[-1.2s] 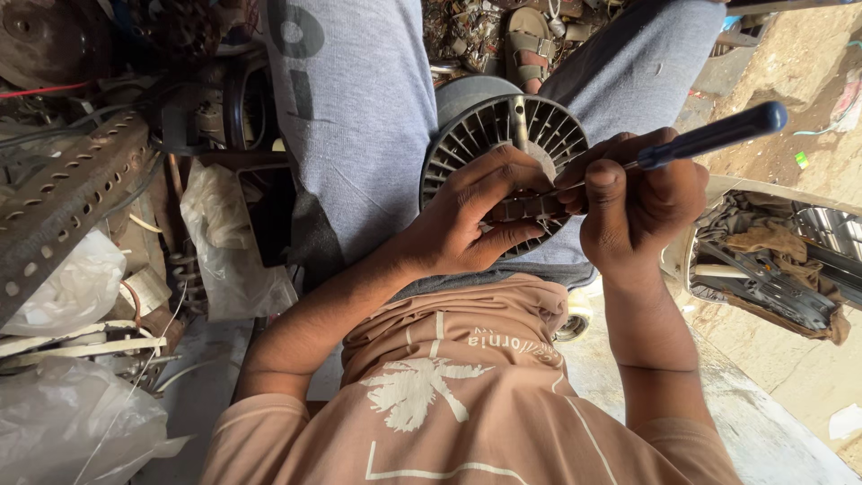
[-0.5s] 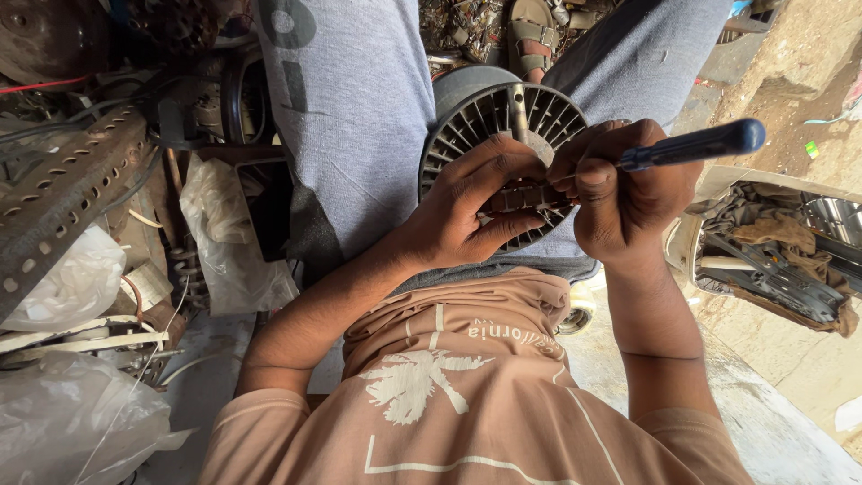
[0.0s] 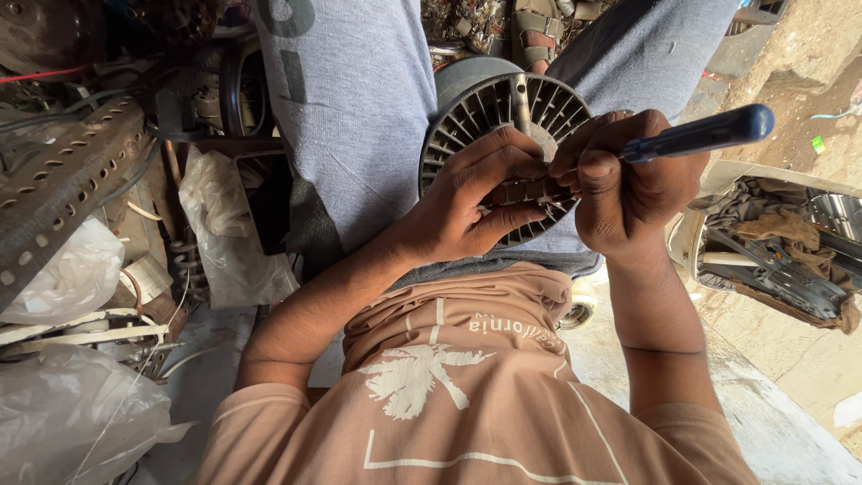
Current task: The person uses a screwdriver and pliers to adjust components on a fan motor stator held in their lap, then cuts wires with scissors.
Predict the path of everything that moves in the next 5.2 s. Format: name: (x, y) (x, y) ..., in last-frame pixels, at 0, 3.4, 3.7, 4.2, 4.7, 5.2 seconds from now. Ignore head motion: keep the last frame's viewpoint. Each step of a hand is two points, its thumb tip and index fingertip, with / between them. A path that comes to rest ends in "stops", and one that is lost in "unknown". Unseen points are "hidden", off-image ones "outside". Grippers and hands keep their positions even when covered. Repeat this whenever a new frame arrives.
copper-wound fan stator with shaft: (525, 190) (560, 165) (545, 183) (527, 171) (504, 156) (500, 150)
left hand: (546, 220)/(547, 175) outside (548, 197)/(528, 119) (537, 244)/(567, 202) (526, 229)/(525, 214) (520, 226)/(513, 220)
right hand: (591, 161)/(589, 153) (702, 130)/(684, 115) (632, 209)/(620, 160) (595, 228)/(604, 209) (572, 220)/(582, 215) (571, 215)/(580, 213)

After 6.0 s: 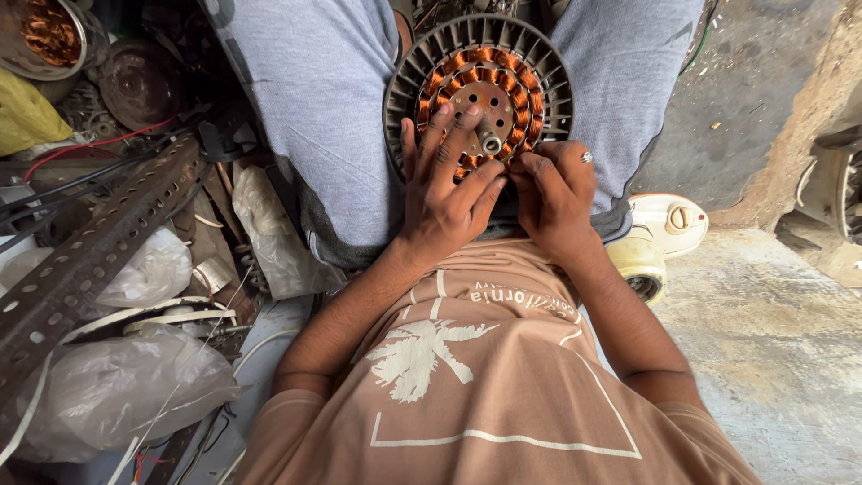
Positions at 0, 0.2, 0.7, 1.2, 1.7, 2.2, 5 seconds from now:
copper-wound fan stator with shaft: (480, 113) (480, 109) (485, 123) (494, 130) (489, 136) (484, 136) (471, 154)
left hand: (502, 179)/(496, 167) (505, 176)/(499, 170) (512, 186)/(508, 182) (519, 194)/(516, 192) (515, 196)/(515, 190) (516, 195)/(513, 188) (515, 181)/(510, 182)
right hand: (519, 172)/(521, 159) (543, 156)/(547, 142) outside outside outside outside unknown

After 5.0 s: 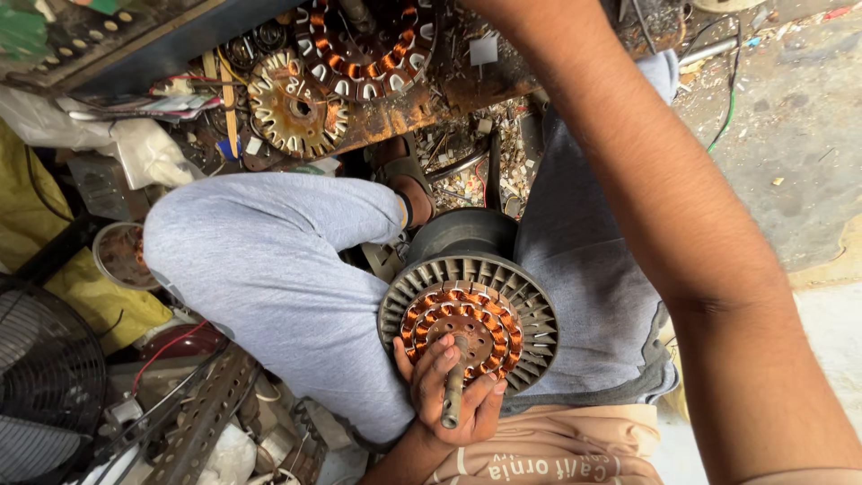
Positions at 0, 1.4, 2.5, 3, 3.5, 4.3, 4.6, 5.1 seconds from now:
copper-wound fan stator with shaft: (461, 339) (473, 352) (468, 349) (466, 348) (472, 336) (484, 293) (482, 294) (466, 351)
cutting pliers with red and yellow handles: hidden hidden hidden hidden hidden hidden outside (654, 322)
left hand: (498, 384)/(494, 381) (506, 398)/(499, 394) (503, 400)/(493, 395) (499, 394)/(489, 392) (500, 396)/(495, 382) (512, 356)/(504, 346) (514, 357)/(506, 346) (494, 438)/(476, 430)

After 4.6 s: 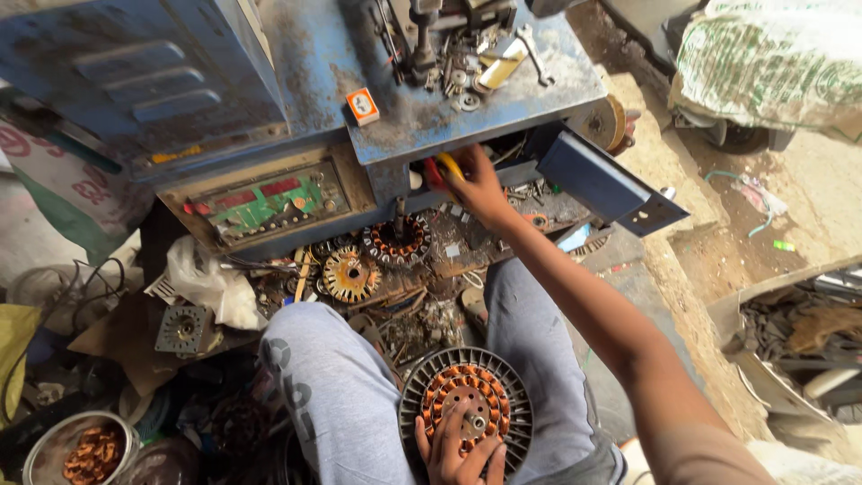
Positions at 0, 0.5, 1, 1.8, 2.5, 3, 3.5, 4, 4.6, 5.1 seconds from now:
copper-wound fan stator with shaft: (465, 408) (463, 408) (467, 408) (455, 404) (464, 394) (456, 397) (453, 393) (455, 398) (469, 400) (462, 402)
cutting pliers with red and yellow handles: (444, 168) (579, 376) (544, 427) (573, 465) (560, 458) (555, 453) (546, 441) (550, 439) (547, 443) (539, 450)
left hand: (500, 446)/(492, 442) (498, 468)/(482, 455) (543, 441)/(527, 411) (487, 434)/(435, 385) (491, 394)/(470, 364) (471, 392)/(460, 364) (467, 396)/(453, 367) (471, 403)/(463, 362) (475, 403)/(471, 367) (462, 409)/(467, 369)
right hand: (443, 170)/(448, 150) (612, 431)/(615, 395) outside/(590, 449) outside outside/(589, 481) outside/(577, 473) outside/(565, 461) (587, 484)/(569, 469) (551, 478)/(574, 477) outside/(552, 472)

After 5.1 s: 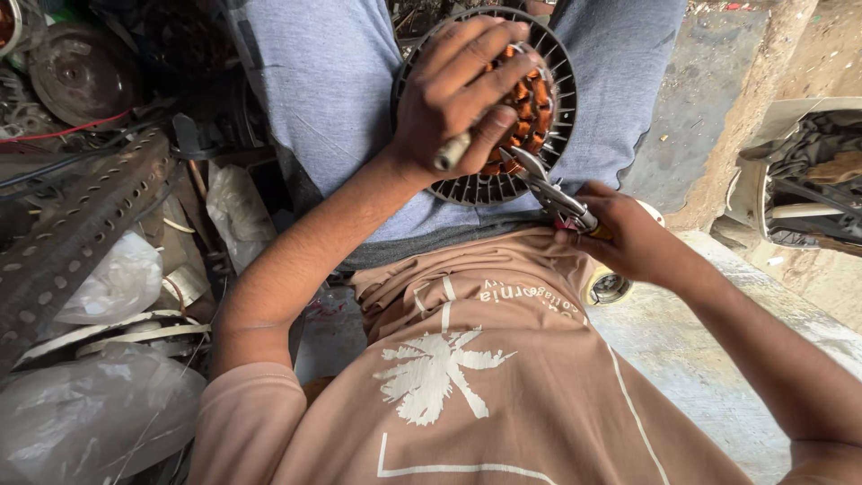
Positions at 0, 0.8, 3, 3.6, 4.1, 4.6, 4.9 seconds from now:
copper-wound fan stator with shaft: (496, 108) (502, 110) (468, 118) (455, 140) (459, 99) (457, 99) (451, 95)
orange-handled scissors: hidden hidden hidden hidden hidden (583, 144) (564, 157)
left hand: (509, 111)/(532, 57) (523, 91)/(542, 51) (501, 194)/(481, 164) (496, 183)/(485, 171) (490, 156)/(486, 150) (501, 159)/(484, 140) (487, 153)/(477, 142)

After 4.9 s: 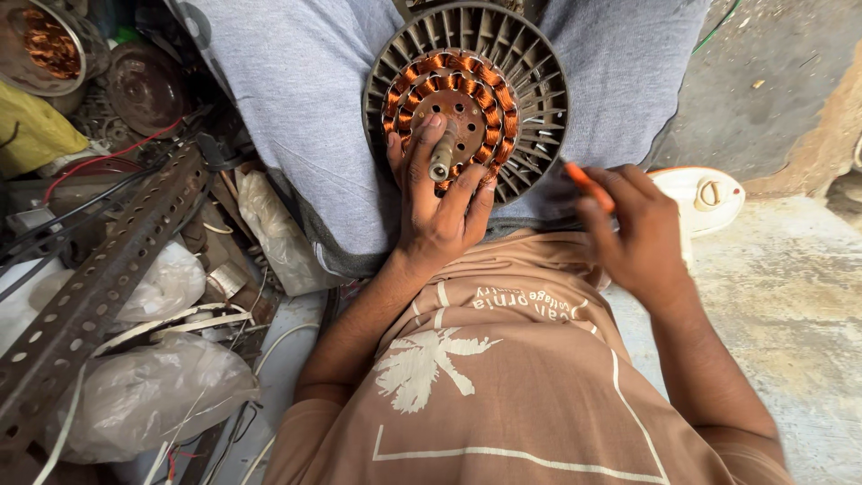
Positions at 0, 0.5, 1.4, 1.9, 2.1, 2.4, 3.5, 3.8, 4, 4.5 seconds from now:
copper-wound fan stator with shaft: (448, 121) (449, 121) (450, 125) (449, 124) (448, 124) (446, 121) (456, 130) (474, 152) (490, 180) (475, 145)
orange-handled scissors: (579, 179) (565, 215) (533, 232) (520, 218) (516, 215) (516, 213) (572, 127) (569, 100) (568, 147) (536, 198)
left hand: (489, 182)/(479, 169) (479, 185)/(473, 170) (483, 189)/(479, 176) (477, 195)/(473, 186) (476, 193)/(474, 187) (475, 192)/(475, 185) (471, 172)/(451, 127) (455, 139)/(464, 115) (457, 86)/(476, 91) (426, 162)/(433, 115)
right hand: (585, 203)/(583, 169) (606, 224)/(575, 210) (568, 266)/(528, 260) (550, 258)/(516, 242) (544, 252)/(515, 236) (549, 246)/(516, 238) (561, 161)/(584, 142) (561, 163)/(565, 140) (555, 174)/(560, 120) (525, 147)/(536, 88)

